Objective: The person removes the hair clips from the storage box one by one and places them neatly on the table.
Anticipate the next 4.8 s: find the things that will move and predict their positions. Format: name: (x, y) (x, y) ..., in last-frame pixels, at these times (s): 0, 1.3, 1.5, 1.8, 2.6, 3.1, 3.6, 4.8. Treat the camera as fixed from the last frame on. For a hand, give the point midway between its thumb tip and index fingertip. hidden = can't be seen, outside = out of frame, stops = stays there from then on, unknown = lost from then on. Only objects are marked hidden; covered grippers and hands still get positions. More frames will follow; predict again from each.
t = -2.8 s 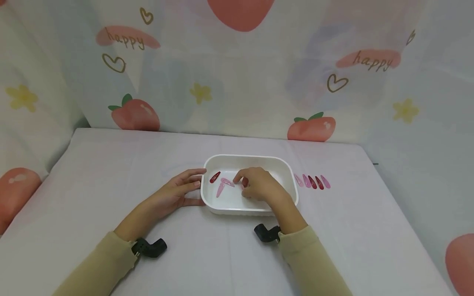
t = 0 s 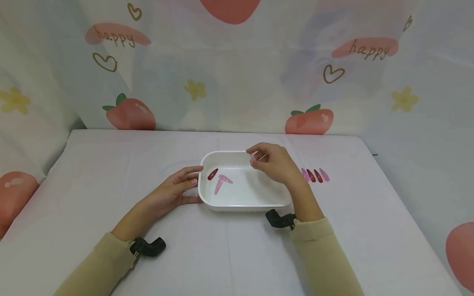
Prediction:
pink hair clip: (254, 159) (258, 155) (264, 152) (265, 152) (304, 157) (328, 164) (332, 172) hidden
right hand: (257, 158) (263, 155) (269, 152) (270, 152) (308, 155) (332, 157) (338, 162) (315, 154)

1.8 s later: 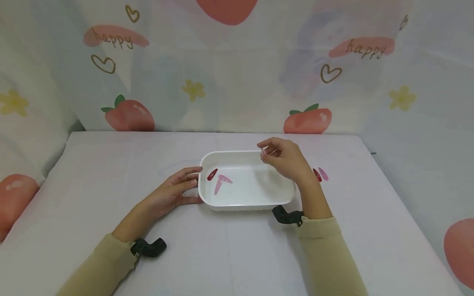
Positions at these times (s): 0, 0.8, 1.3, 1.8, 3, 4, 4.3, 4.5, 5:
pink hair clip: (264, 152) (302, 157) (326, 163) (330, 171) hidden (327, 174) stops
right hand: (269, 152) (306, 154) (330, 156) (336, 160) (313, 153) (243, 163) (239, 170) (238, 173) (237, 178)

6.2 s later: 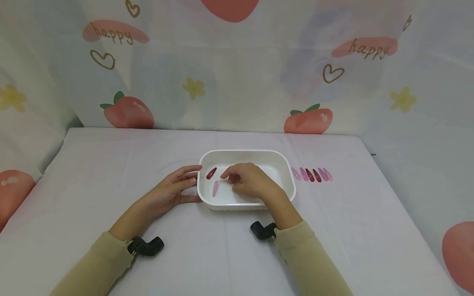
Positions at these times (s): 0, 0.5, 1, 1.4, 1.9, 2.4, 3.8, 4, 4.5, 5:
pink hair clip: (229, 180) (231, 181) (231, 181) (228, 176) (228, 175) (229, 177) (227, 177) (227, 177) (234, 173) (234, 168)
right hand: (238, 183) (239, 183) (239, 183) (236, 176) (234, 178) (236, 179) (234, 179) (234, 179) (239, 173) (243, 169)

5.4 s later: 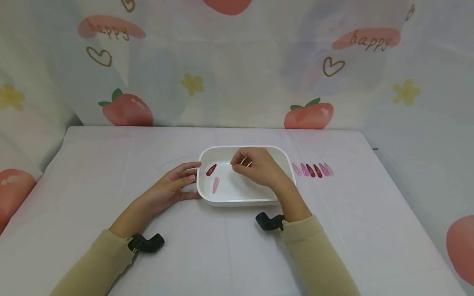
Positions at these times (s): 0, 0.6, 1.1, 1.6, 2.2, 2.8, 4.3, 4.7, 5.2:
pink hair clip: (233, 165) (233, 165) (243, 155) (260, 149) (273, 135) (281, 137) (327, 150) (333, 163) (334, 167)
right hand: (242, 167) (243, 167) (252, 158) (269, 149) (280, 133) (289, 134) (333, 140) (339, 148) (342, 154)

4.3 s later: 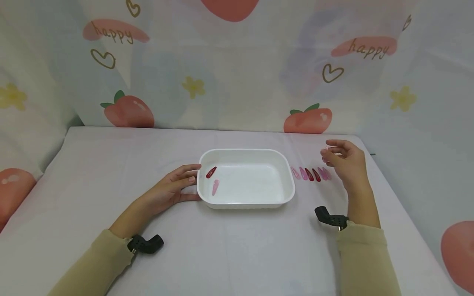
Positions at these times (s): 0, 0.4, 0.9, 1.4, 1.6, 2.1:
pink hair clip: (326, 154) (332, 167) (332, 171) stops
right hand: (331, 144) (337, 152) (340, 158) (338, 161) (339, 160) (338, 154)

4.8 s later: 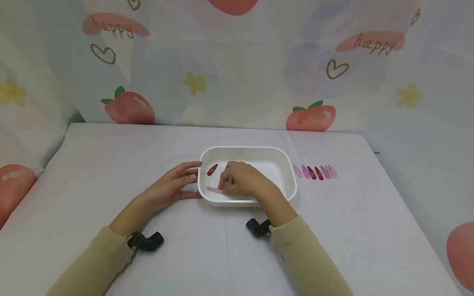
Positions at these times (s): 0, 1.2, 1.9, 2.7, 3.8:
right hand: (231, 190) (226, 197) stops

